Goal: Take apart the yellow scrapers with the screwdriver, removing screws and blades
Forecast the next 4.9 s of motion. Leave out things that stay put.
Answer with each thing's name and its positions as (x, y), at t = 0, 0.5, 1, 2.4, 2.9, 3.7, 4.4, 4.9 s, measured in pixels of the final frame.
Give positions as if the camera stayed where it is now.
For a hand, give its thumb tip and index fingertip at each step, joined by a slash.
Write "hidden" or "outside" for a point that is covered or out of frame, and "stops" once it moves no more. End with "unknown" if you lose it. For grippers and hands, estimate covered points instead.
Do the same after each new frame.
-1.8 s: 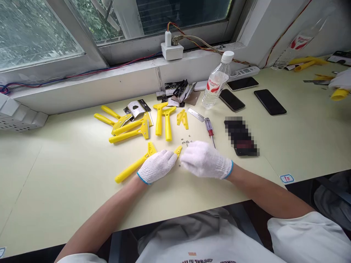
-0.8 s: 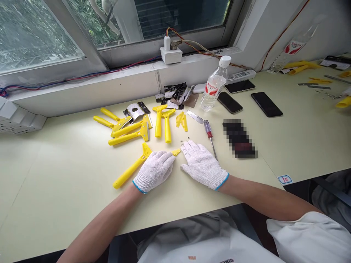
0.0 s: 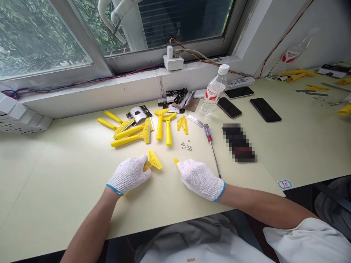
yellow scraper handle: (144, 167) (161, 129) (158, 128) stops
small yellow clamp plate: (177, 161) (179, 139) (182, 118) hidden hidden hidden hidden hidden
yellow scraper: (132, 138) (132, 138) (132, 138) (167, 172) (167, 176) (166, 174) (166, 169) (165, 167)
red and purple handled screwdriver: (210, 140) (210, 140) (210, 140) hidden (199, 140) (182, 152) (176, 158) (186, 161)
gray metal scraper blade: (150, 132) hidden hidden (185, 177) (185, 183) (185, 179) stops
left hand: (147, 169)/(143, 169) (168, 123)/(164, 125) (170, 122)/(162, 120) (169, 176)/(172, 171) (171, 181)/(174, 173) (173, 177)/(175, 171) (167, 172)/(175, 170) (167, 172)/(182, 165)

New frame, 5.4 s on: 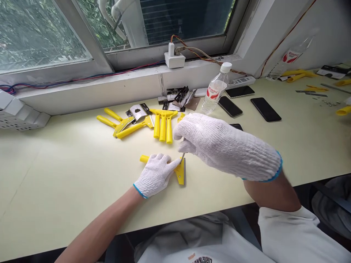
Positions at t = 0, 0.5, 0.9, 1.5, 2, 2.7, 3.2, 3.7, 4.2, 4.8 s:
right hand: (181, 137)/(179, 141) (176, 128)/(190, 135) (190, 145)/(183, 155) (189, 145)/(187, 153) (183, 140)/(182, 143) (175, 127)/(188, 131) (177, 135)/(179, 140) (188, 140)/(182, 146) (188, 141)/(177, 145) (190, 146)/(182, 155)

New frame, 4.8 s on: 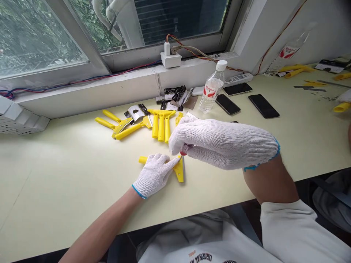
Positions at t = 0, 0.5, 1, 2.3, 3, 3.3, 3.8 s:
yellow scraper: (164, 165) (164, 165) (164, 165) (143, 155) (167, 173) stops
red and purple handled screwdriver: (184, 151) (186, 149) (186, 148) (206, 137) stops
gray metal scraper blade: (184, 169) (184, 169) (183, 170) (146, 138) (170, 147) stops
left hand: (168, 167)/(178, 160) (168, 167)/(178, 159) (167, 167)/(178, 159) (145, 151)/(151, 151) (172, 164)/(173, 168) stops
right hand: (185, 146)/(177, 154) (189, 143)/(176, 147) (188, 140)/(184, 145) (185, 158)/(181, 153) (180, 154)/(176, 155) (180, 155)/(175, 153) (179, 159)/(177, 162)

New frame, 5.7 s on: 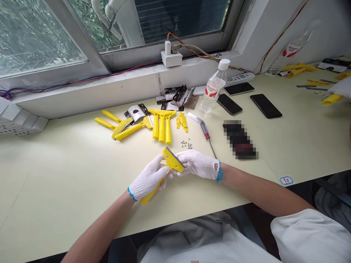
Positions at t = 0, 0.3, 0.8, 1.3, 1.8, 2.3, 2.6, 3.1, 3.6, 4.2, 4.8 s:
red and purple handled screwdriver: (208, 137) (208, 137) (208, 137) (208, 137) (208, 137) (211, 132) (206, 134) (205, 134) (202, 136) (197, 141) (184, 139)
gray metal scraper blade: (175, 158) (173, 157) (169, 152) (171, 154) (168, 155) (165, 153) (164, 153) (164, 153) (163, 151) (163, 151) (159, 150)
left hand: (171, 167)/(174, 165) (168, 163)/(173, 162) (161, 157)/(170, 156) (168, 171)/(168, 164) (169, 166)/(171, 169) (168, 168)/(166, 177) (168, 168)/(165, 178) (168, 167)/(165, 176) (168, 165)/(165, 174) (168, 162)/(165, 168) (164, 162)/(162, 169)
right hand: (175, 164)/(172, 170) (179, 159)/(174, 156) (196, 131)/(192, 130) (189, 140)/(186, 140) (202, 133)/(209, 131) (214, 125)/(216, 120) (210, 127)/(214, 122) (208, 127)/(213, 123) (203, 128)/(211, 125) (209, 128)/(199, 136) (187, 127)/(205, 134)

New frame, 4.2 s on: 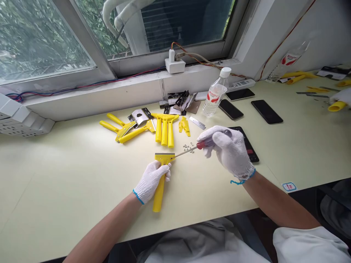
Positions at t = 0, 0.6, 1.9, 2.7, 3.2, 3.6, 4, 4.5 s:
red and purple handled screwdriver: (200, 145) (188, 143) (191, 142) (190, 144) (187, 145) (188, 147) (189, 145) (192, 139)
right hand: (211, 132)/(202, 140) (190, 131)/(208, 138) (192, 129)/(202, 133) (196, 139)/(199, 138) (193, 143)/(188, 136) (197, 142)/(193, 144) (197, 142)/(191, 143) (194, 127)/(197, 119)

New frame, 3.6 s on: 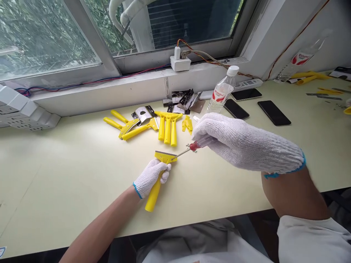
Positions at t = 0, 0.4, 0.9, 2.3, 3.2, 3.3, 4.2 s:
red and purple handled screwdriver: (194, 146) (194, 144) (197, 138) (219, 142) stops
gray metal scraper blade: (166, 153) (166, 153) (166, 152) (174, 157) (175, 158) (177, 157) (171, 152)
left hand: (169, 167)/(168, 171) (169, 167)/(169, 170) (169, 166)/(169, 169) (173, 172)/(173, 175) (174, 166)/(173, 181) (174, 164)/(174, 172) (168, 158)/(167, 167)
right hand: (202, 141)/(197, 143) (201, 141)/(195, 142) (199, 126)/(203, 118) (184, 154)/(171, 171) (181, 157)/(175, 161) (183, 154)/(179, 158) (197, 139)/(190, 135)

